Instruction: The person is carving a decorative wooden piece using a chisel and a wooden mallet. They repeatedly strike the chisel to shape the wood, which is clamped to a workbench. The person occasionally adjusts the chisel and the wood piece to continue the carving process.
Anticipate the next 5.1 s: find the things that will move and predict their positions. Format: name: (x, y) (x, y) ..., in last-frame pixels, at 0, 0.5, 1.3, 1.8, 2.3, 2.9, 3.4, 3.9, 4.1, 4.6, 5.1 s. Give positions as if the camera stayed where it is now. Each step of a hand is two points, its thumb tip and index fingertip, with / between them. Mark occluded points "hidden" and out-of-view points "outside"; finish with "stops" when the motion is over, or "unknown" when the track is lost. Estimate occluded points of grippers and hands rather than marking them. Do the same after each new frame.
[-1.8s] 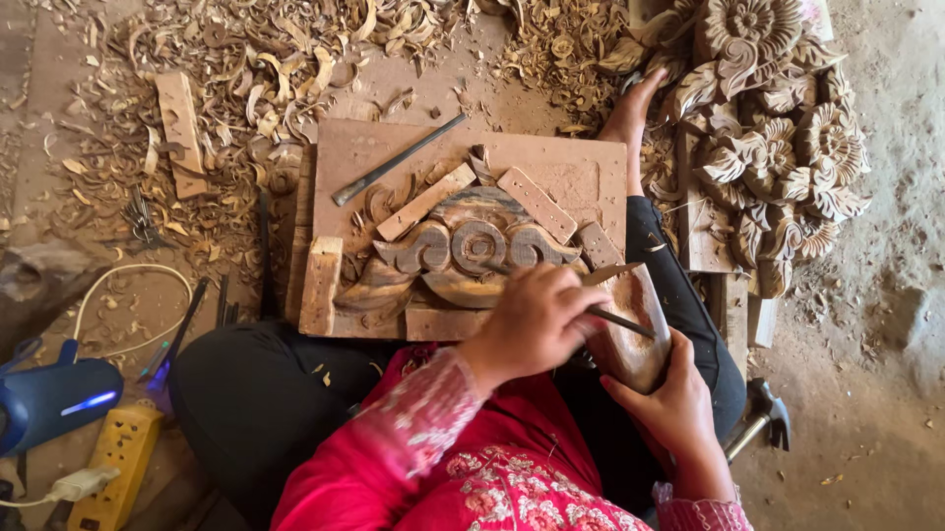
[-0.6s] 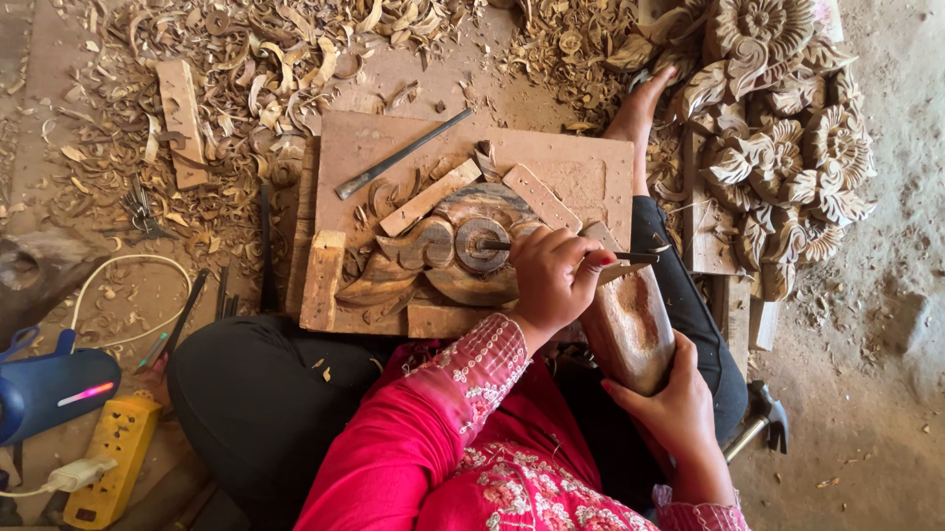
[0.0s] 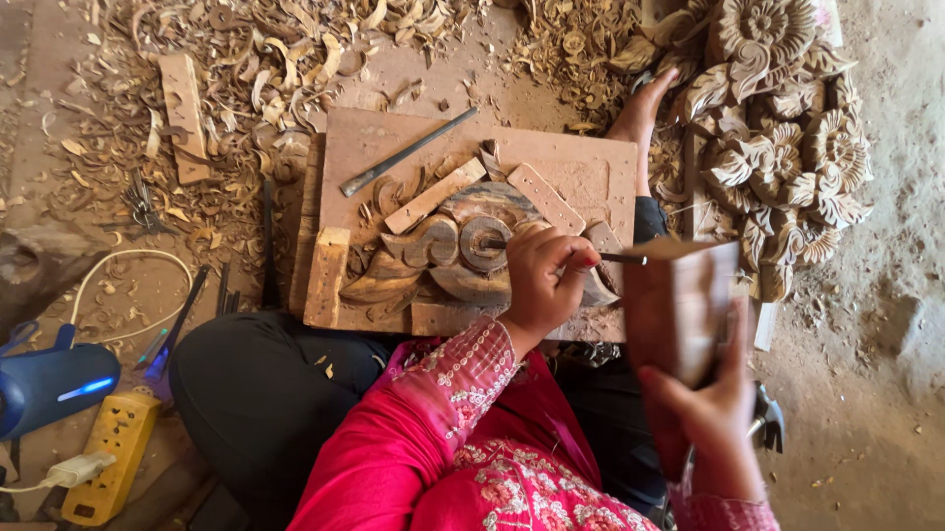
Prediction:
wooden mallet: (679, 324) (804, 313) (677, 271) (808, 297) (638, 289) (598, 301) (599, 302) (632, 187) (515, 113) (655, 184) (686, 242)
narrow steel chisel: (569, 252) (562, 251) (555, 242) (554, 242) (484, 221) (409, 220) (410, 226) (468, 223) (463, 231) (468, 209) (472, 187)
left hand: (599, 255)/(585, 262) (587, 252)/(581, 263) (574, 239)/(571, 253) (576, 244)/(568, 253) (481, 228)/(485, 229) (451, 228)/(441, 225) (453, 230)/(443, 226) (494, 235)/(487, 230) (491, 237)/(483, 230) (529, 275)/(530, 273) (491, 222)/(483, 214)
right hand: (645, 369)/(742, 294) (759, 393)/(825, 306) (654, 353)/(747, 266) (736, 355)/(806, 255) (611, 343)/(690, 261) (584, 363)/(647, 288) (585, 367)/(648, 291) (599, 234)/(608, 168) (598, 203)/(556, 162) (640, 267)/(752, 169) (660, 315)/(758, 241)

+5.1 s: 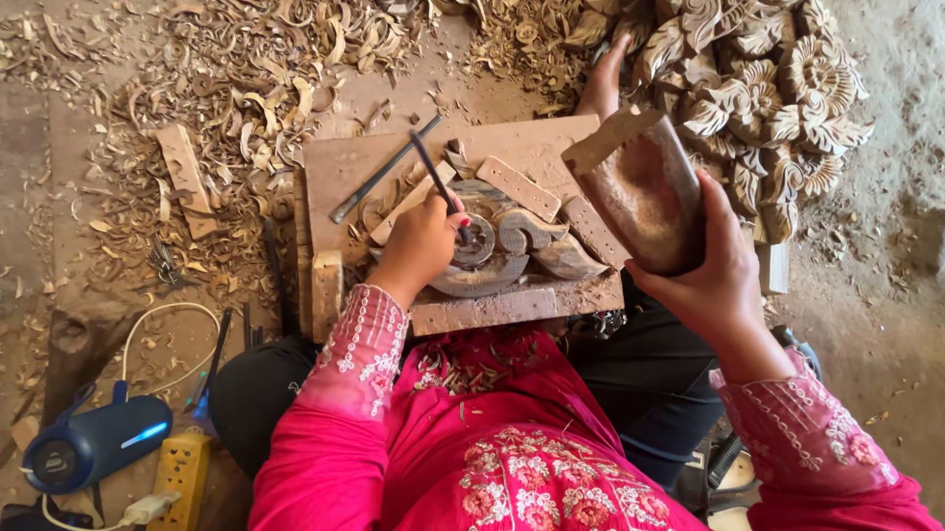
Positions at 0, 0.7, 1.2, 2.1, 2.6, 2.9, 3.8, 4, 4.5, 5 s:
wooden mallet: (642, 192) (688, 93) (665, 102) (575, 251) (576, 275) (577, 276) (542, 271) (544, 221) (571, 285) (571, 284)
narrow steel chisel: (440, 186) (460, 171) (468, 167) (443, 327) (471, 305) (472, 296) hidden hidden (330, 196) (355, 199)
left hand: (465, 215)/(456, 209) (474, 211)/(467, 209) (477, 209)/(470, 207) (464, 298)/(457, 290) (476, 270)/(468, 265) (475, 267)/(466, 264) (461, 225)/(460, 216) (457, 230)/(460, 217) (371, 164)/(371, 171) (372, 208)/(369, 207)
right hand: (635, 267)/(707, 175) (637, 194)/(782, 85) (619, 201)/(755, 95) (584, 318)/(617, 226) (584, 338)/(619, 256) (585, 341)/(619, 256) (560, 300)/(565, 280) (583, 295)/(604, 223) (576, 348)/(614, 265) (574, 345)/(612, 264)

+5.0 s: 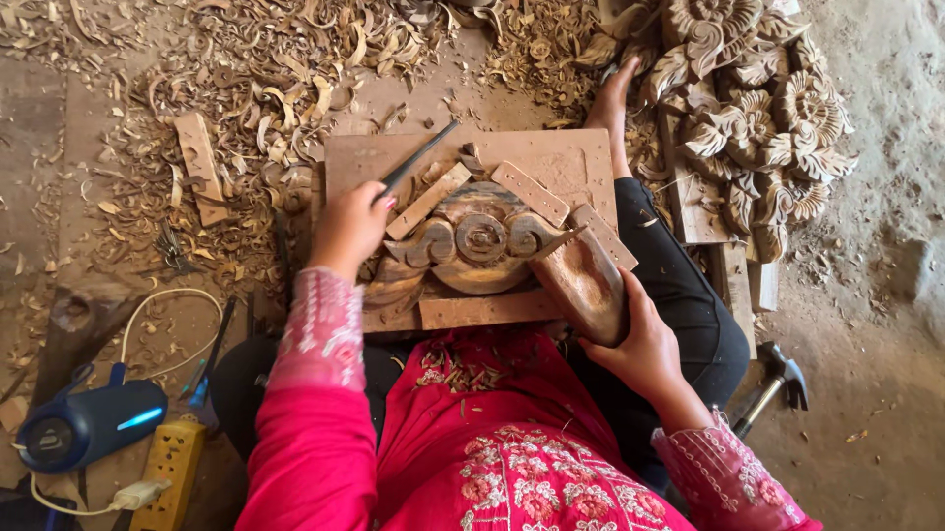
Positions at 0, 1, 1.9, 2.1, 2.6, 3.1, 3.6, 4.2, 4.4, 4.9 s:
wooden mallet: (582, 283) hidden (590, 281) (591, 282) (447, 134) (362, 180) (178, 145) (373, 180) (478, 150) (528, 140)
narrow steel chisel: (390, 181) (418, 175) stops
wide-tipped steel chisel: (405, 165) (351, 174) (389, 257) (390, 254) (397, 245) (397, 246) (386, 250) (390, 232) (391, 226) (394, 210)
left hand: (389, 197)/(386, 196) (356, 173)/(351, 171) (410, 250)/(403, 247) (411, 248)/(404, 245) (427, 240)/(421, 237) (424, 241)/(418, 237) (425, 243)/(417, 237) (494, 264)/(503, 276) (482, 275)/(492, 278) (422, 209)/(418, 209)

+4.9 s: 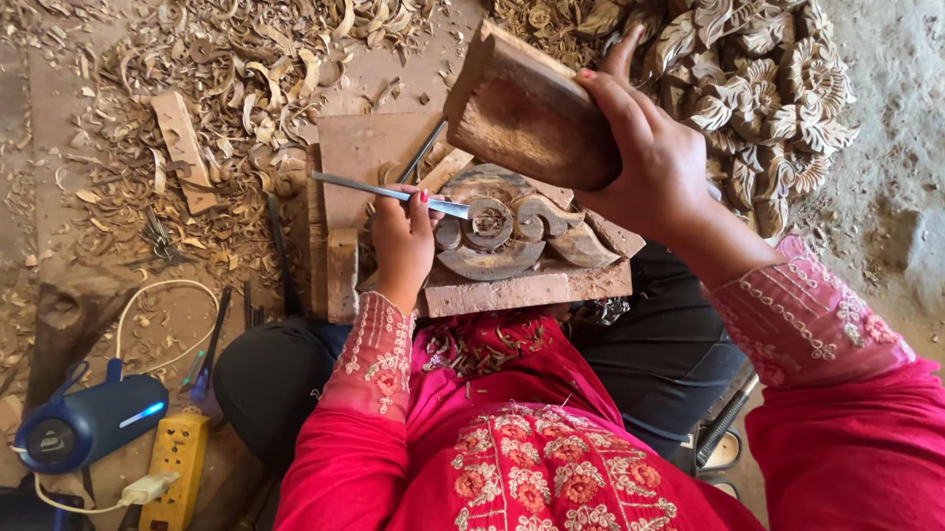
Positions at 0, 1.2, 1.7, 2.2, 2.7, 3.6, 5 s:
wooden mallet: (534, 115) (404, 41) (359, 84) (472, 130) (561, 167) (617, 218) (604, 37)
wide-tipped steel chisel: (391, 193) (402, 182) (412, 185) (410, 173) (399, 256) (437, 136) (456, 129)
left hand: (420, 192)/(415, 192) (435, 187)/(429, 185) (439, 188)/(435, 190) (444, 197)/(440, 198) (440, 233)/(433, 236) (463, 164)/(455, 158) (473, 162)/(465, 156)
right hand: (576, 182)/(588, 78) (447, 95)/(441, 6) (421, 82)/(362, 47) unknown

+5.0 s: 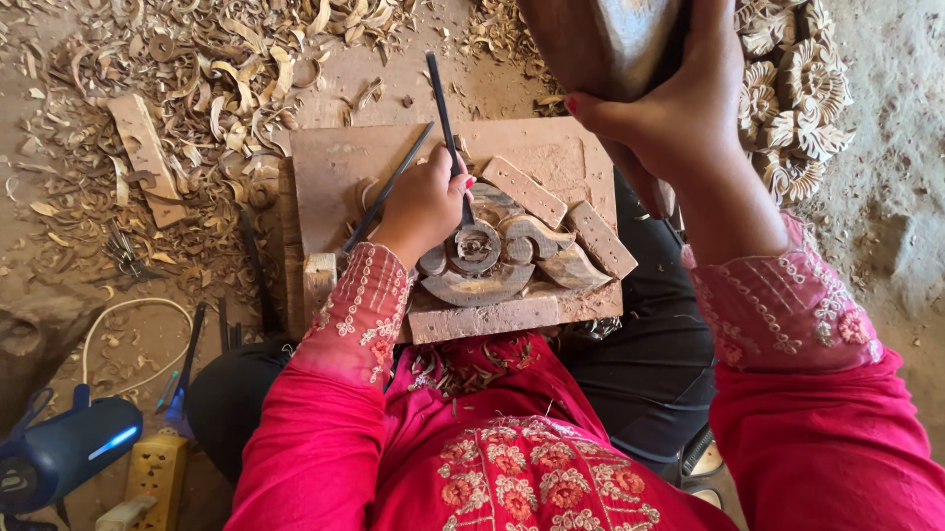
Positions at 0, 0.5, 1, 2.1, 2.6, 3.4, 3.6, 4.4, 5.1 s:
wooden mallet: (613, 59) (553, 30) outside (595, 266) (590, 265) (592, 262) (660, 143) (570, 66) (607, 275)
wide-tipped steel chisel: (449, 139) (460, 136) (459, 140) (422, 178) (479, 140) (491, 140) (493, 140) (489, 152) (384, 168)
left hand: (466, 174)/(458, 167) (468, 177)/(464, 173) (471, 178)/(464, 174) (458, 191)/(449, 190) (494, 172)/(483, 163) (504, 175)/(493, 169) (500, 174)/(491, 169) (497, 189)/(480, 176) (384, 157)/(406, 170)
right hand: (583, 105)/outside (577, 76)/outside outside (603, 331)/(639, 244) (598, 332)/(634, 245) (602, 323)/(639, 239) (628, 218)/(724, 139) (608, 123)/(652, 10) (617, 341)/(655, 261)

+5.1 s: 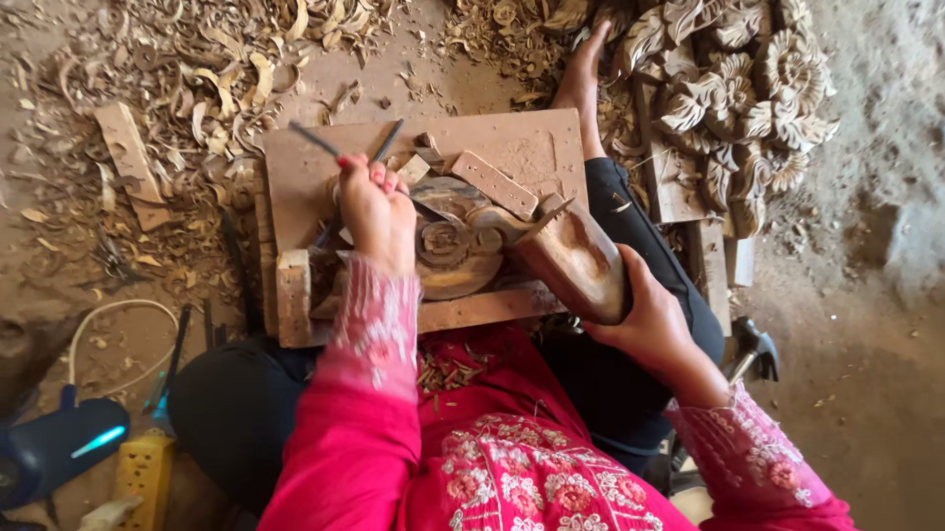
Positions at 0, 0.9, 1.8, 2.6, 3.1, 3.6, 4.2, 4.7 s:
wooden mallet: (573, 261) (634, 265) (758, 130) (665, 100) (713, 188) (764, 264) (673, 231) (752, 210)
wide-tipped steel chisel: (351, 162) (539, 181) (537, 168) (531, 162) (482, 181) (543, 214) (539, 216) (532, 216)
left hand: (351, 152)/(373, 163) (570, 170)/(564, 175) (548, 153)/(545, 166) (537, 150)/(532, 162) (506, 173)/(513, 182) (583, 202)/(566, 212) (573, 203)/(553, 220) (561, 207)/(539, 222)
right hand: (585, 325)/(619, 246) (630, 320)/(678, 248) (681, 205)/(777, 141) (646, 171)/(713, 90) (670, 242)/(756, 179) (715, 317)/(808, 258) (660, 278)/(704, 212) (666, 281)/(718, 186)

